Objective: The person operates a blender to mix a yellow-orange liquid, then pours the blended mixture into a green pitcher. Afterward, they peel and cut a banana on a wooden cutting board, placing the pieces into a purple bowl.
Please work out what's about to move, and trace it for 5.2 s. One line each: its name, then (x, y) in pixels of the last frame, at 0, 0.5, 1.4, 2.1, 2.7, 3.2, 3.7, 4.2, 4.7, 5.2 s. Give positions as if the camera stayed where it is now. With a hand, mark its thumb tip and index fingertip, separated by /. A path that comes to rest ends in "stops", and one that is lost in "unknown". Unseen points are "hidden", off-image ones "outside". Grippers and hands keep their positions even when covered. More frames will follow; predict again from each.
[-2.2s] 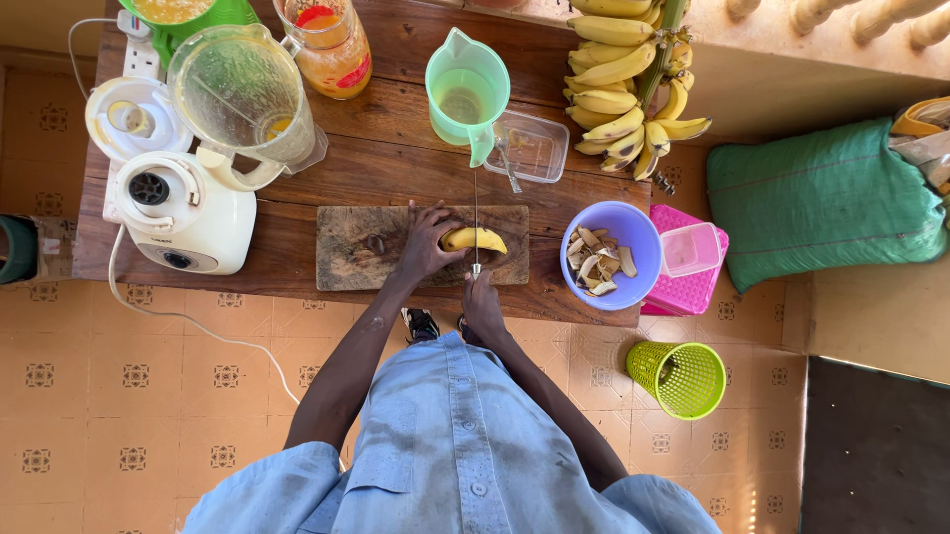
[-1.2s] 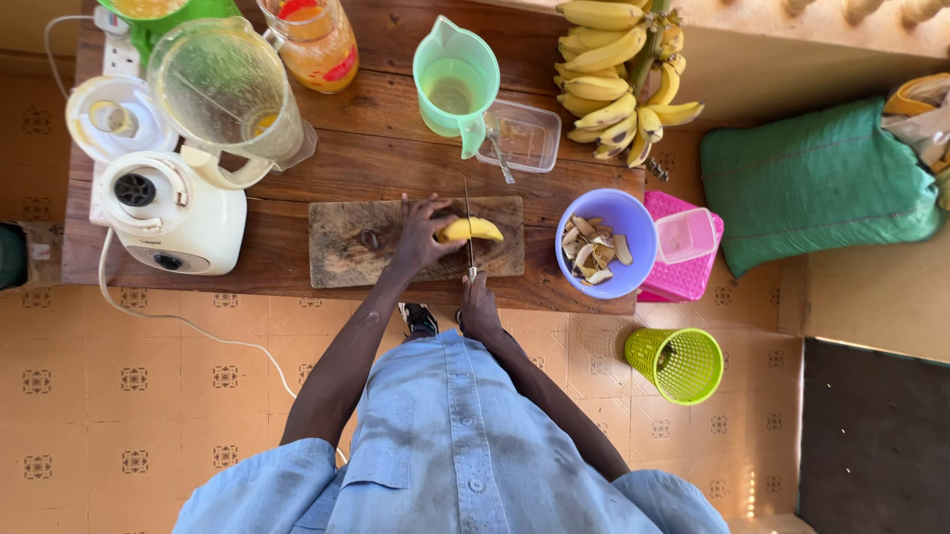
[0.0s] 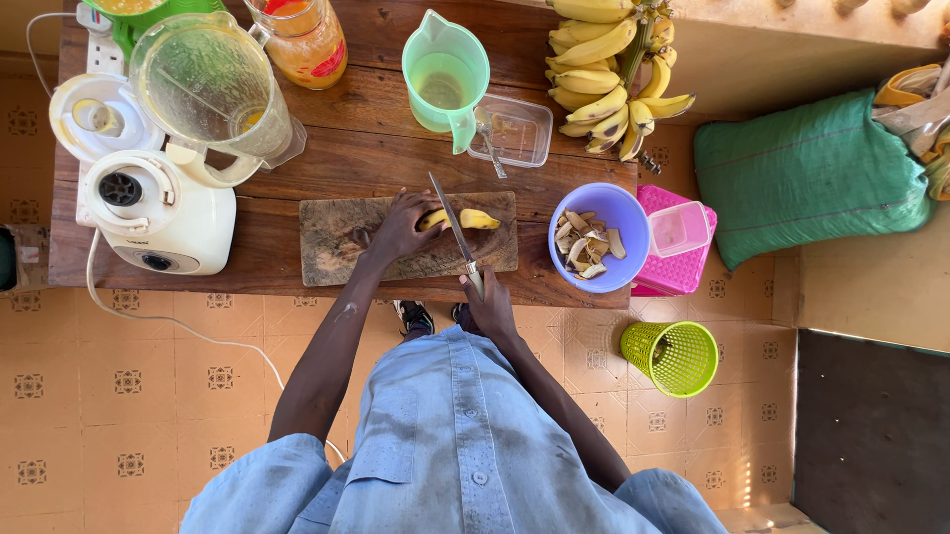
kitchen knife: (456, 230) (492, 231) (504, 234) (496, 232) (486, 230) (512, 235) (530, 233) (526, 212) (527, 203) (527, 203)
blunt banana half: (435, 220) (442, 230) (463, 226) (427, 235) (427, 235) (427, 235) (427, 235) (427, 235) (422, 239) (487, 239)
tapered banana half: (478, 220) (478, 220) (483, 221) (458, 236) stops
left hand: (445, 227)/(439, 205) (448, 251)/(443, 220) (465, 240)/(462, 214) (435, 264)/(416, 209) (421, 292)/(405, 208) (410, 293)/(400, 206) (409, 292)/(397, 206) (420, 287)/(401, 202) (423, 260)/(421, 227) (482, 258)/(469, 226)
right hand: (462, 276)/(476, 281) (488, 279)/(505, 274) (508, 280)/(526, 274) (507, 281)/(520, 274) (506, 264)/(516, 255) (515, 280)/(528, 273) (518, 274)/(530, 271) (510, 252)/(531, 240) (479, 263)/(492, 233) (501, 254)/(492, 247)

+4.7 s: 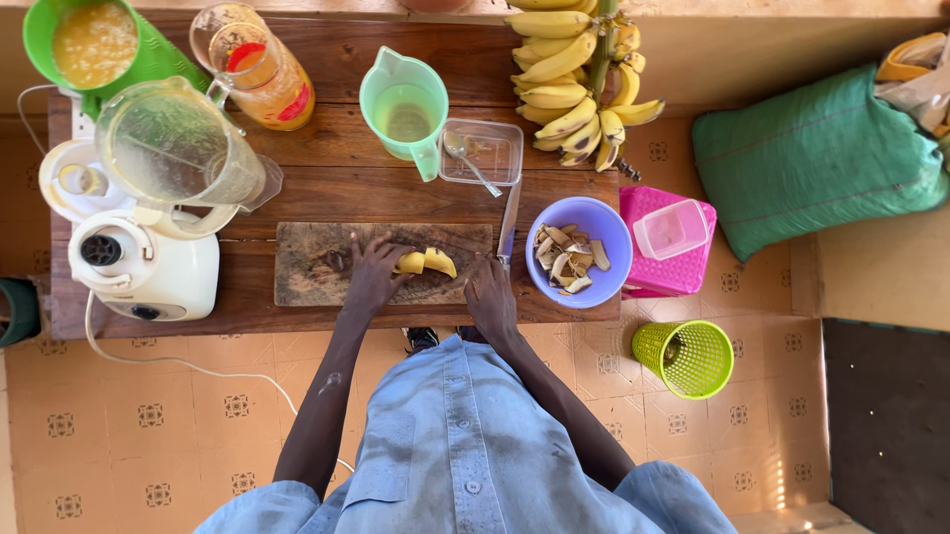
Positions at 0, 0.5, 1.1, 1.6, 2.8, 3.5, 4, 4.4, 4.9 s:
blunt banana half: (410, 263) (465, 264) (584, 243) (598, 235) (615, 230) (602, 242) (607, 232) (601, 229) (607, 220)
left hand: (416, 282)/(411, 249) (466, 281)/(451, 249) (579, 263)/(562, 229) (571, 243)/(562, 226) (585, 221)/(588, 225) (586, 230)/(592, 243) (582, 221)/(592, 223) (576, 228)/(579, 223) (585, 231)/(581, 212)
right hand: (468, 283)/(479, 252) (486, 274)/(478, 266) (591, 260)/(582, 249) (634, 252)/(629, 243) (617, 246)/(626, 231) (661, 205)/(665, 199) (656, 210)/(664, 197) (641, 224)/(650, 211) (621, 256)/(621, 243)

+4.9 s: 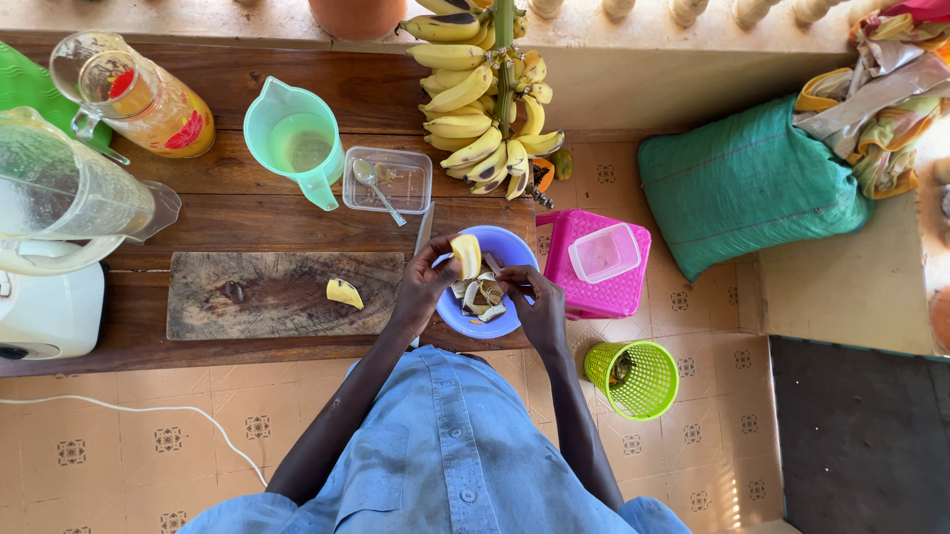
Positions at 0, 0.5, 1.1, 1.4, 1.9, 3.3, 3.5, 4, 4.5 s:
left hand: (459, 264)/(461, 243) (450, 253)/(474, 259) (455, 256)/(473, 264) (453, 255)/(471, 261) (459, 257)/(478, 265) (456, 258)/(462, 253) stops
right hand: (504, 286)/(503, 273) (482, 293)/(492, 276) (484, 284)/(490, 272) (483, 283)/(488, 272) (509, 265)/(512, 257) (480, 282)/(489, 264) stops

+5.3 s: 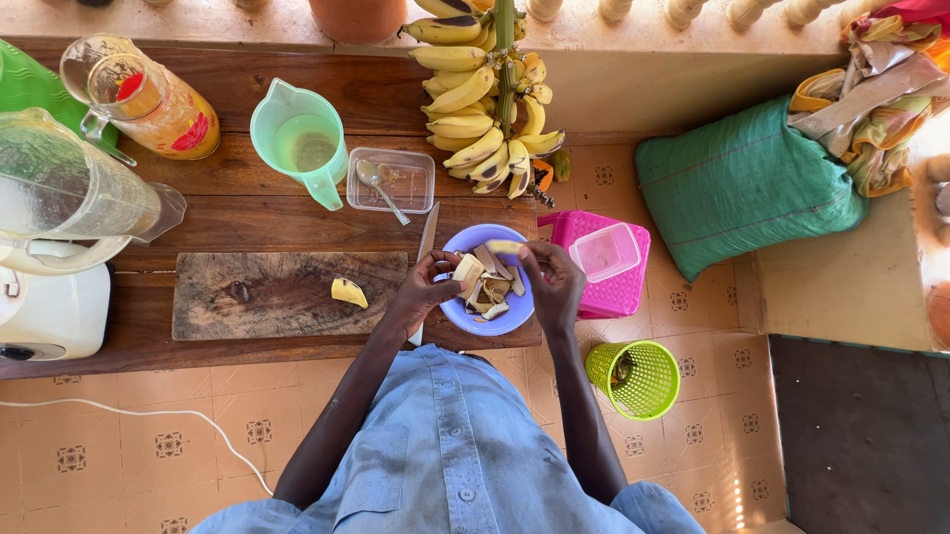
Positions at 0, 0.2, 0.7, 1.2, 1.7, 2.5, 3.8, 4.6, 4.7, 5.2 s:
blunt banana half: (466, 273) (467, 271) (461, 266) (469, 262) (465, 263) (469, 274) (444, 266) (448, 267) (449, 268) (448, 284)
left hand: (463, 286)/(457, 262) (465, 290)/(454, 258) (466, 280)/(454, 253) (470, 284)/(455, 251) (458, 272)/(454, 251) (456, 278)/(467, 271) (449, 285)/(433, 257) (434, 273)/(446, 270) (434, 273)/(446, 270) (437, 288)/(444, 275)
right hand: (524, 253)/(525, 245) (529, 250)/(530, 242) (509, 262)/(510, 255) (480, 280)/(482, 269) (472, 291)/(480, 272) (496, 265)/(497, 257) (474, 274)/(478, 267) (458, 290)/(460, 274) (458, 288)/(460, 277) (483, 261)/(484, 256)

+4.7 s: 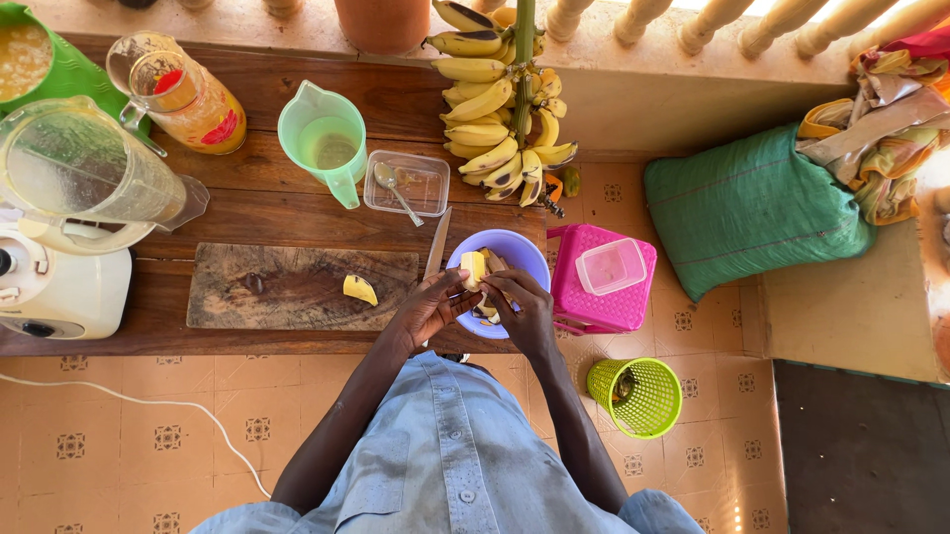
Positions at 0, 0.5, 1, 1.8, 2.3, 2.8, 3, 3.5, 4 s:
blunt banana half: (473, 270) (471, 286) (467, 286) (337, 284) (334, 289) (330, 290) stops
tapered banana half: (359, 289) (359, 289) (359, 289) (359, 289) (363, 294) (369, 289) (380, 279) (470, 263) (482, 260)
left hand: (460, 274)/(471, 272) (462, 288)/(468, 277) (466, 304)/(459, 274) (347, 294)/(319, 271) (340, 297)/(309, 278) (338, 284)/(313, 270) (363, 272)/(353, 261) (471, 279)/(468, 244) (480, 272)/(472, 246)
right hand: (484, 289)/(487, 278) (509, 263)/(509, 259) (529, 257)/(533, 253) (402, 306)/(400, 297) (358, 309)/(364, 272) (363, 301)/(368, 274) (377, 296)/(388, 264) (475, 278)/(486, 249) (511, 282)/(515, 264)

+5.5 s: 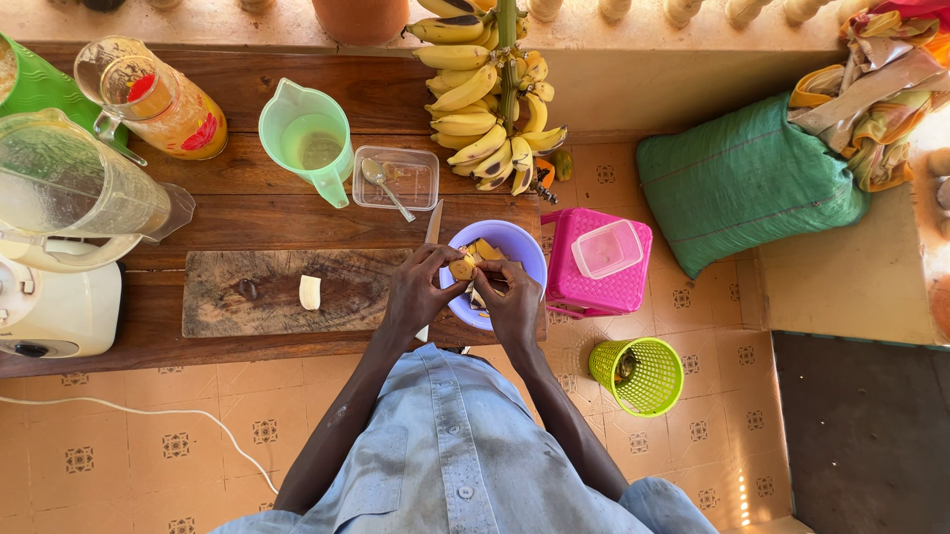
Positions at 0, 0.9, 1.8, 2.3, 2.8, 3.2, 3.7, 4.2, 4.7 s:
tapered banana half: (463, 266) (463, 258) (440, 236) (463, 255) (474, 256) (479, 259) (479, 256) (472, 247) (463, 234)
left hand: (470, 284)/(459, 256) (464, 274)/(449, 250) (443, 252)/(425, 225) (468, 273)/(457, 237) (486, 272)/(474, 241) (489, 270)/(476, 245) (487, 273)/(478, 243) (474, 261)/(463, 233) (456, 247)/(445, 223)
right hand: (476, 273)/(480, 264) (522, 257)/(522, 251) (536, 256)/(540, 249) (494, 288)/(496, 278) (482, 267)/(489, 248) (488, 264)/(494, 253) (500, 257)/(502, 252) (529, 253)/(523, 250) (533, 252)/(530, 248)

